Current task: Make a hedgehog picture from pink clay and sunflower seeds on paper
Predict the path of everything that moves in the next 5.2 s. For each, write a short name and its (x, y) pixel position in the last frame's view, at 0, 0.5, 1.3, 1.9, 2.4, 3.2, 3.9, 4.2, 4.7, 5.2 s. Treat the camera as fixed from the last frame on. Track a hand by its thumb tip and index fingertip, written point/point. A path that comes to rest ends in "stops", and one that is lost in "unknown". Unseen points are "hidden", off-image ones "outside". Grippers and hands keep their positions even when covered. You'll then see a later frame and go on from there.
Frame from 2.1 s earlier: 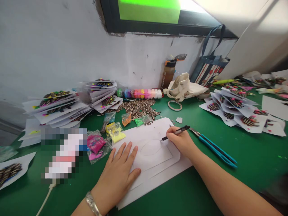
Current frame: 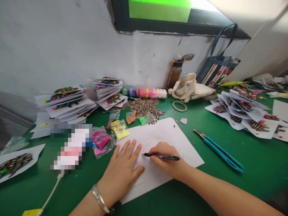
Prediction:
black pen: (162, 157) (165, 153) (175, 145) (175, 153) (179, 148) (181, 145) (181, 145) (181, 146) (176, 153) (174, 152)
right hand: (153, 157)/(149, 158) (157, 153)/(153, 155) (165, 146)/(163, 148) (166, 153)/(164, 155) (171, 148)/(169, 152) (173, 145)/(172, 149) (173, 146)/(172, 150) (172, 148)/(173, 152) (168, 152)/(165, 154) (166, 152)/(163, 153)

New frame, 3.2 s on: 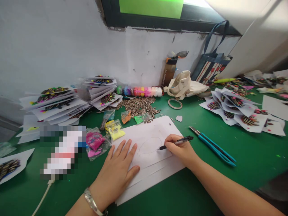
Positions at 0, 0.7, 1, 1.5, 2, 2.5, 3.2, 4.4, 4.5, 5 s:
black pen: (176, 143) (175, 143) (175, 145) (170, 151) (169, 150) (169, 149) (177, 136) (172, 138) (172, 137) (171, 135)
right hand: (167, 144)/(167, 148) (167, 145)/(166, 148) (167, 146)/(167, 151) (162, 151)/(160, 153) (160, 151)/(158, 152) (160, 150)/(158, 152) (170, 133)/(166, 125) (171, 131)/(167, 125) (162, 135)/(157, 130) (146, 142)/(148, 149)

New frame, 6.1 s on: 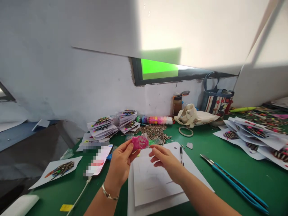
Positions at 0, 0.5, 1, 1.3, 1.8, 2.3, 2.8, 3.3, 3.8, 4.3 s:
plastic bag of magenta clay: (140, 142) (146, 150) (146, 148) (149, 149) (151, 149) (149, 147) (148, 148) (147, 147) (151, 152) (150, 151)
left hand: (134, 143)/(135, 138) (142, 149)/(145, 147) (139, 148)/(143, 151) (142, 150)/(147, 151) (144, 152)/(148, 153) (145, 153)/(150, 154) (147, 155)/(148, 160) (146, 153)/(149, 157) (148, 158)/(151, 166) (149, 158)/(150, 166)
right hand: (154, 148)/(150, 148) (153, 145)/(153, 149) (148, 153)/(148, 148) (145, 158)/(145, 154) (149, 157)/(148, 158) (148, 156)/(147, 155) (147, 156)/(145, 160) (148, 156)/(145, 158) (148, 157)/(150, 161) (148, 157)/(149, 165)

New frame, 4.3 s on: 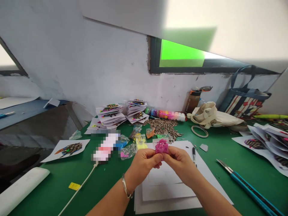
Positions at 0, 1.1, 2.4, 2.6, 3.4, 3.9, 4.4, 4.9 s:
left hand: (163, 155)/(163, 163) (163, 153)/(160, 157) (161, 152)/(162, 156) (162, 152)/(163, 156) (160, 150)/(161, 154) (158, 148)/(160, 150) (157, 145)/(161, 149) (156, 144)/(159, 154)
right hand: (161, 153)/(162, 161) (165, 153)/(160, 153) (170, 152)/(168, 149) (169, 150)/(166, 149) (164, 149)/(163, 150) (162, 152)/(159, 147) (163, 152)/(161, 147) (163, 151)/(159, 146)

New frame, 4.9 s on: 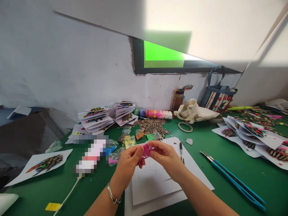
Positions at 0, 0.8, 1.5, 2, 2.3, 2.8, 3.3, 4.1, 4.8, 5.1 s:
plastic bag of magenta clay: (146, 151) (145, 155) (144, 155) (144, 156) (147, 159) (148, 161) (148, 160) (139, 153) (126, 143) (122, 140)
small lump of pink clay: hidden hidden hidden hidden hidden (153, 160) (154, 159) (163, 141) (166, 142) (169, 143)
left hand: (143, 146)/(147, 155) (144, 147)/(143, 160) (142, 146)/(143, 157) (141, 146)/(143, 157) (144, 148)/(145, 162) (145, 148)/(145, 162) (146, 148)/(146, 160) (140, 143)/(141, 151) (124, 136)/(127, 140) (125, 138)/(124, 136)
right hand: (149, 152)/(146, 147) (148, 158)/(149, 154) (146, 159)/(142, 156) (147, 161)/(142, 161) (151, 166)/(146, 166) (153, 169)/(150, 167) (155, 167)/(154, 167) (164, 144)/(161, 138) (166, 134)/(162, 136) (169, 133)/(164, 136)

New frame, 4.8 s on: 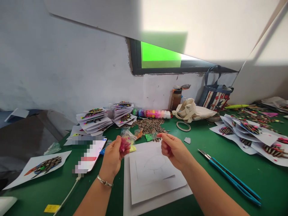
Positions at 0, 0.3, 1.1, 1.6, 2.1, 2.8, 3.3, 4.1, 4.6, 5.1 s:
plastic bag of magenta clay: (125, 143) (121, 140) (121, 152) stops
small lump of pink clay: (164, 142) (167, 143) hidden hidden hidden hidden (157, 153) (153, 147) (154, 149) (155, 147)
left hand: (123, 136)/(125, 141) (123, 138)/(123, 136) (137, 141)/(149, 139) (138, 139)/(151, 133) (146, 143)/(168, 149) (145, 143)/(160, 137) (156, 147)/(157, 142) (158, 147)/(157, 146) (156, 146)/(157, 148) (154, 146)/(156, 150)
right hand: (163, 134)/(160, 136) (166, 132)/(162, 136) (149, 159)/(143, 142) (138, 171)/(139, 141) (149, 153)/(149, 133) (143, 172)/(139, 143) (160, 138)/(155, 136) (156, 145)/(156, 150) (154, 145)/(154, 147) (154, 149)/(153, 151)

